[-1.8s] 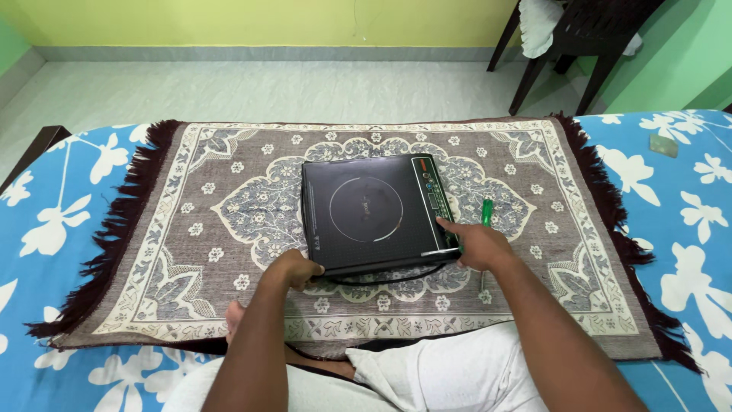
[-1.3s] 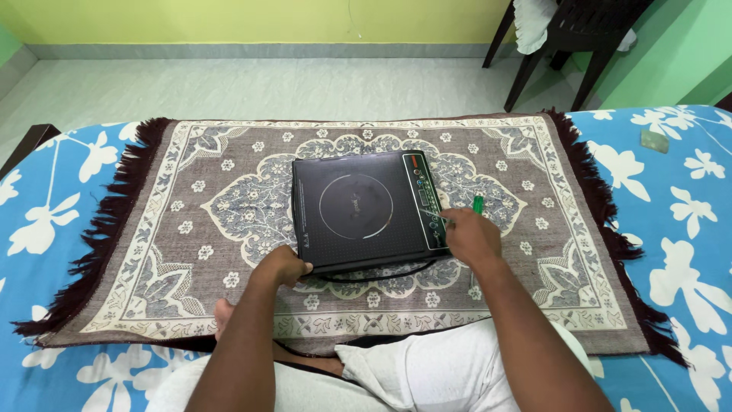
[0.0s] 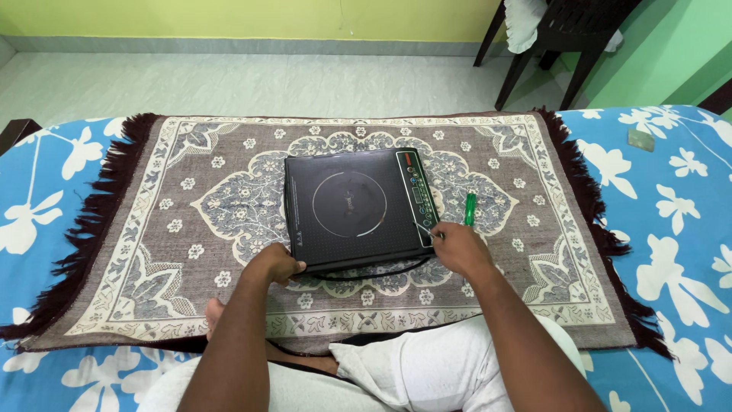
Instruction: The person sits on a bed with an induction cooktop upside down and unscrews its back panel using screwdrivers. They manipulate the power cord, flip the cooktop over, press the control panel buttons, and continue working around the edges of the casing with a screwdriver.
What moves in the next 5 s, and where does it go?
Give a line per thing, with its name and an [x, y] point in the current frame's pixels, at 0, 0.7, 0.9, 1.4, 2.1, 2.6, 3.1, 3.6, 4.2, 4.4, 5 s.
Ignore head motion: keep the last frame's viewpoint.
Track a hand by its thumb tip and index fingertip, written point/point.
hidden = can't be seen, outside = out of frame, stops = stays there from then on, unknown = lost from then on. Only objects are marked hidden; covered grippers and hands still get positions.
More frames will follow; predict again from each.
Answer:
small screwdriver with silver shaft: [432, 232] [434, 243] [438, 248] [440, 252] [439, 247] [427, 231] [440, 256] [436, 246] [426, 250] stops
right hand: [439, 243]/[435, 237] [438, 251]/[436, 241] [441, 257]/[440, 248] [443, 261]/[443, 250] [443, 256]/[440, 245] [432, 242]/[429, 231] [444, 264]/[443, 256] [442, 249]/[436, 246] [434, 251]/[430, 250] [434, 251]/[431, 249] [429, 252]/[425, 251]

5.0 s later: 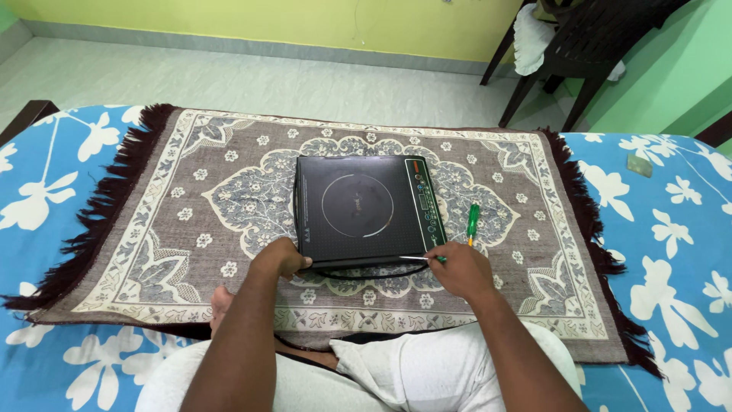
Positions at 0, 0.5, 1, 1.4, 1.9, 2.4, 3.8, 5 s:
black induction cooktop: [368, 208] [369, 209] [369, 209] [369, 209] [368, 209] [368, 210] [367, 210] [395, 213]
small screwdriver with silver shaft: [426, 259] [413, 260] [423, 260] [396, 259] [359, 263] [354, 263] [360, 265] [462, 255]
left hand: [310, 262]/[297, 271] [313, 261]/[297, 271] [313, 261]/[297, 271] [312, 262]/[297, 271] [311, 263]/[296, 272] [310, 264]/[297, 273] [310, 262]/[296, 269] [328, 213]/[304, 215]
right hand: [430, 260]/[427, 259] [417, 262]/[413, 260] [425, 261]/[421, 260] [402, 260]/[398, 258] [369, 264]/[365, 263] [363, 265]/[358, 263] [370, 268]/[364, 264] [441, 248]/[449, 256]

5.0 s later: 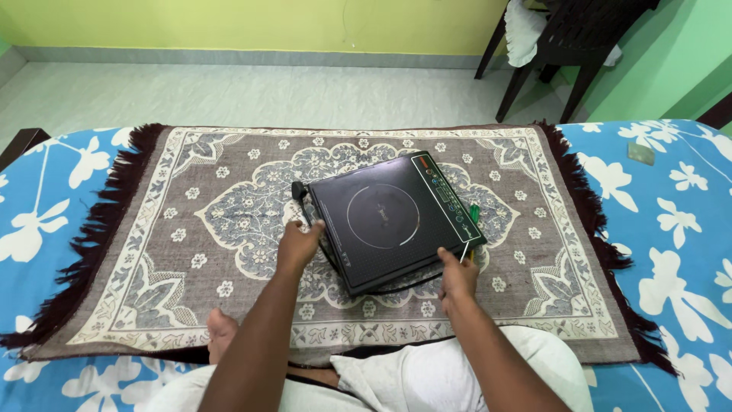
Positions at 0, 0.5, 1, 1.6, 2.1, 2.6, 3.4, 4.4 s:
black induction cooktop: [392, 217] [376, 214] [334, 223] stops
small screwdriver with silver shaft: [463, 255] [442, 238] [408, 209] [422, 242] [404, 273] [403, 278] [405, 277] [415, 281]
left hand: [324, 222]/[300, 225] [312, 223]/[312, 236] [293, 272]/[295, 288] [301, 271]/[304, 289] [303, 266]/[307, 281] [301, 267]/[304, 286] stops
right hand: [441, 250]/[450, 257] [426, 243]/[451, 235] [394, 218]/[397, 202] [421, 258]/[416, 241] [417, 291]/[406, 273] [418, 294]/[405, 276] stops

